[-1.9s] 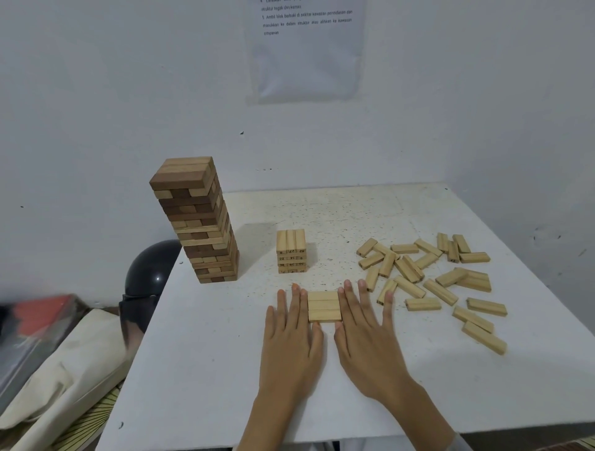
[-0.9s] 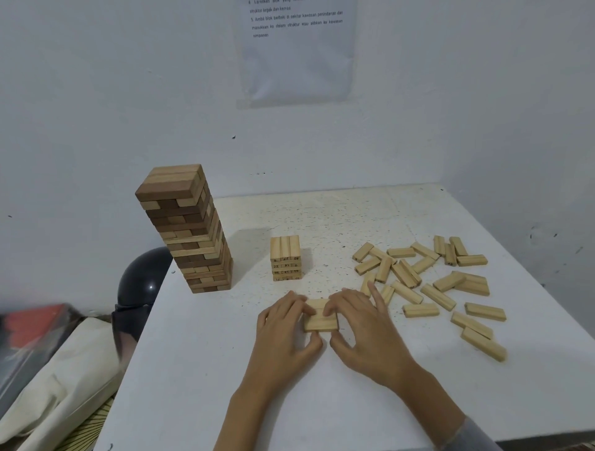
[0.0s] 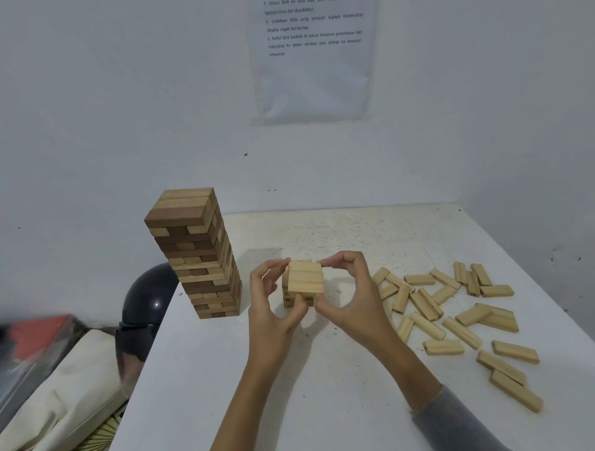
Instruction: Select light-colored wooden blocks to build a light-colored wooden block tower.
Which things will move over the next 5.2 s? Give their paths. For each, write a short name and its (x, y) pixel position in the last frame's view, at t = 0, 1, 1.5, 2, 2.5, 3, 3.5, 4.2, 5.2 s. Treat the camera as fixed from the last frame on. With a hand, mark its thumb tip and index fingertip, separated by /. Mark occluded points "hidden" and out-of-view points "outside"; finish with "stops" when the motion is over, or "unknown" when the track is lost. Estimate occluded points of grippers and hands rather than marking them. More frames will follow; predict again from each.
row of three light wooden blocks: (305, 277) (296, 268) stops
light wooden block: (404, 329) (404, 329) (404, 329) (404, 329) (404, 329) (404, 329) (404, 330) hidden (460, 323)
left hand: (305, 297)/(285, 263) (273, 274)/(269, 251) (273, 262)/(279, 248) (277, 266)/(280, 248) (269, 264)/(272, 244) (339, 289)/(342, 264) (417, 329)/(410, 311) (428, 312)/(439, 306) (460, 310)/(468, 295)
right hand: (313, 296)/(327, 262) (319, 273)/(323, 247) (307, 257)/(303, 251) (309, 254)/(300, 253) (325, 258)/(307, 249) (370, 295)/(359, 275) (419, 325)/(420, 311) (485, 313)/(483, 289) (491, 310)/(496, 298)

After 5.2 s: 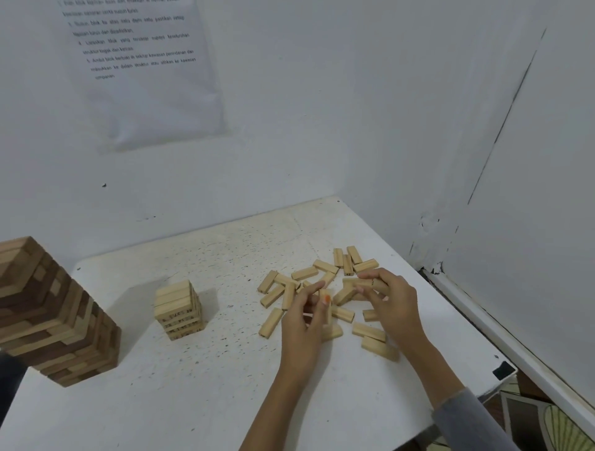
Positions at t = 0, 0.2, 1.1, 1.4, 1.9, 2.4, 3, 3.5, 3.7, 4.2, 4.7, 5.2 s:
light wooden block: (326, 307) (309, 307) (222, 391) (215, 397) (212, 394) (212, 391) (210, 395) (211, 397) (212, 396) (167, 336) (155, 298) (151, 297)
light wooden block: hidden hidden (250, 360) (248, 367) (246, 377) (237, 385) (235, 389) (236, 390) (236, 390) (191, 328) (177, 291) (173, 290)
light wooden block: (358, 283) (343, 279) (236, 383) (231, 384) (231, 384) (225, 387) (224, 391) (225, 392) (225, 392) (180, 331) (168, 294) (164, 294)
left hand: (325, 295)/(330, 281) (308, 296)/(311, 281) (217, 373)/(223, 360) (206, 380)/(205, 358) (227, 409)/(207, 367) (223, 407)/(207, 371) (220, 411)/(204, 371) (219, 413)/(205, 376) (220, 413)/(204, 375) (176, 351)/(159, 323) (162, 307)/(153, 284) (158, 302)/(147, 280)
right hand: (357, 286)/(357, 276) (346, 280)/(342, 272) (227, 359)/(226, 363) (249, 350)/(228, 356) (245, 359)/(242, 352) (237, 400)/(220, 359) (230, 411)/(223, 353) (229, 415)/(222, 355) (230, 414)/(221, 360) (191, 350)/(178, 305) (175, 311)/(161, 275) (173, 305)/(164, 273)

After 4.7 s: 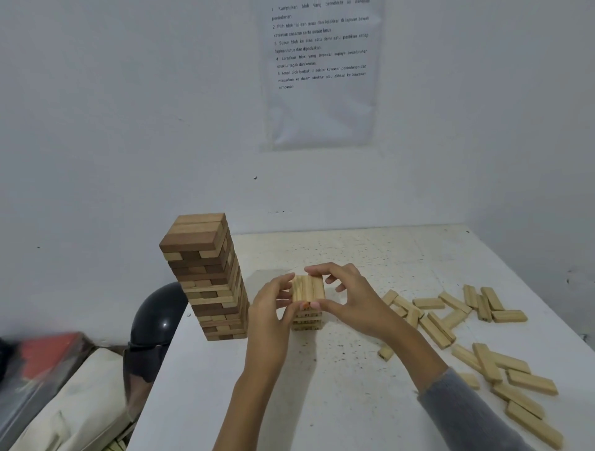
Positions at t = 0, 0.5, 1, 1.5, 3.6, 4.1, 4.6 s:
light wooden block: (386, 352) (386, 352) (386, 352) (386, 352) (386, 352) (386, 352) (411, 333)
light wooden block: (487, 363) (487, 363) (487, 363) (487, 363) (487, 363) (487, 363) (502, 356)
left hand: (300, 298)/(297, 275) (297, 292)/(291, 269) (280, 274)/(285, 264) (284, 274)/(295, 263) unknown
right hand: (309, 304)/(303, 268) (308, 298)/(304, 267) (324, 273)/(325, 264) (321, 270)/(317, 263) unknown

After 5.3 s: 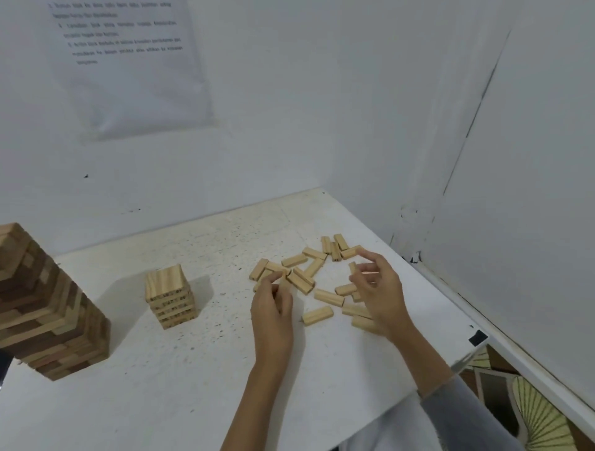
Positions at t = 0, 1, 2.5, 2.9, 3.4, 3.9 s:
light wooden block: hidden (291, 292) (223, 353) (222, 354) (228, 361) (229, 359)
light wooden block: (355, 271) (331, 278) (233, 345) (228, 343) (226, 350) (226, 348)
light wooden block: hidden hidden (243, 332) (233, 336) (221, 341) (221, 341)
left hand: (282, 283)/(284, 272) (293, 291)/(297, 279) (216, 347)/(220, 325) (221, 349)/(215, 325) (229, 367)/(204, 328) (225, 365)/(203, 329)
right hand: (354, 268)/(355, 251) (323, 280)/(322, 266) (246, 323)/(244, 322) (224, 363)/(228, 312) (231, 366)/(222, 324) (234, 365)/(224, 325)

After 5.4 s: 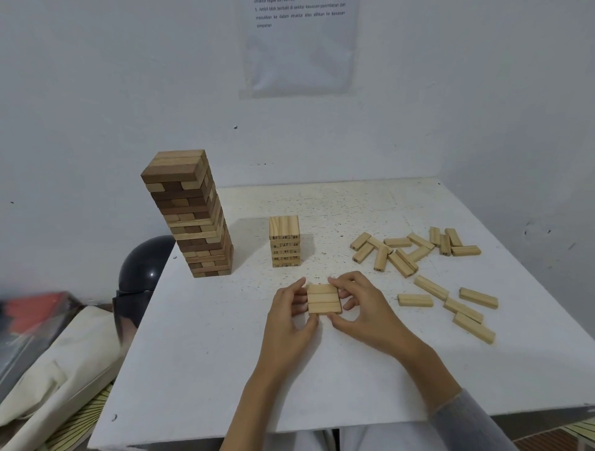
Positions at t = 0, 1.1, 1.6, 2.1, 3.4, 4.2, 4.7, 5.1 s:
light wooden block: (324, 308) (291, 236) (285, 227) stops
light wooden block: (324, 299) (291, 227) (285, 219) stops
light wooden block: (322, 289) (291, 219) (286, 213) stops
light wooden block: (416, 300) (416, 300) (416, 300) (416, 300) (416, 300) (417, 300) (418, 299) (412, 289)
left hand: (314, 314)/(308, 277) (281, 242)/(271, 214) (267, 228)/(263, 205) (266, 231)/(262, 208) (263, 216)/(264, 205) (353, 251)/(353, 223) (421, 301)/(422, 284) (411, 292)/(416, 269)
right hand: (326, 313)/(325, 276) (294, 244)/(294, 210) (287, 234)/(286, 200) (297, 224)/(296, 198) (299, 212)/(297, 204) (387, 249)/(380, 230) (428, 285)/(429, 276) (427, 276)/(428, 259)

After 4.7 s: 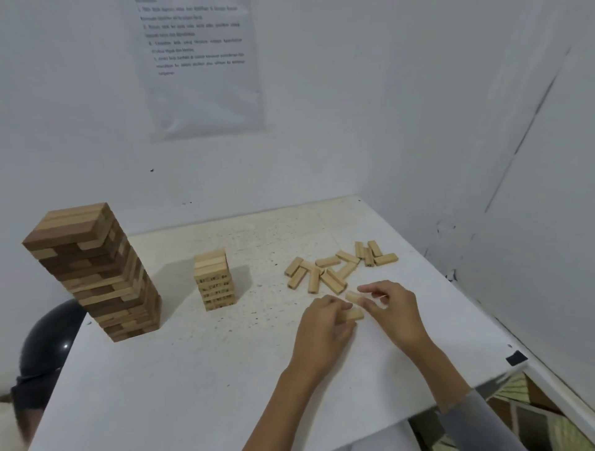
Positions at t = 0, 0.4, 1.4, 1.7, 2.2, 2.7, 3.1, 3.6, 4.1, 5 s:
light wooden block: (350, 315) (343, 305) (319, 273) (312, 278) (271, 308) (246, 333) stops
light wooden block: (357, 299) (360, 293) (351, 282) (347, 278) (305, 304) (295, 317) (286, 328) (280, 326) (274, 328) (273, 330)
light wooden block: (347, 270) (347, 270) (348, 262) (329, 264) (283, 309) (260, 328) stops
left hand: (352, 317)/(351, 300) (342, 310)/(345, 286) (319, 271)/(322, 262) (312, 275)/(314, 264) (269, 304)/(272, 289) (248, 325)/(246, 311) (255, 343)/(243, 310) (258, 348)/(240, 310) (257, 349)/(241, 312) (257, 350)/(240, 316)
right hand: (357, 299)/(357, 290) (355, 291)/(354, 274) (348, 267)/(346, 259) (327, 273)/(326, 258) (283, 301)/(282, 295) (270, 305)/(262, 298) (268, 302)/(265, 305) (273, 345)/(262, 293) (259, 349)/(258, 292) (264, 350)/(260, 297)

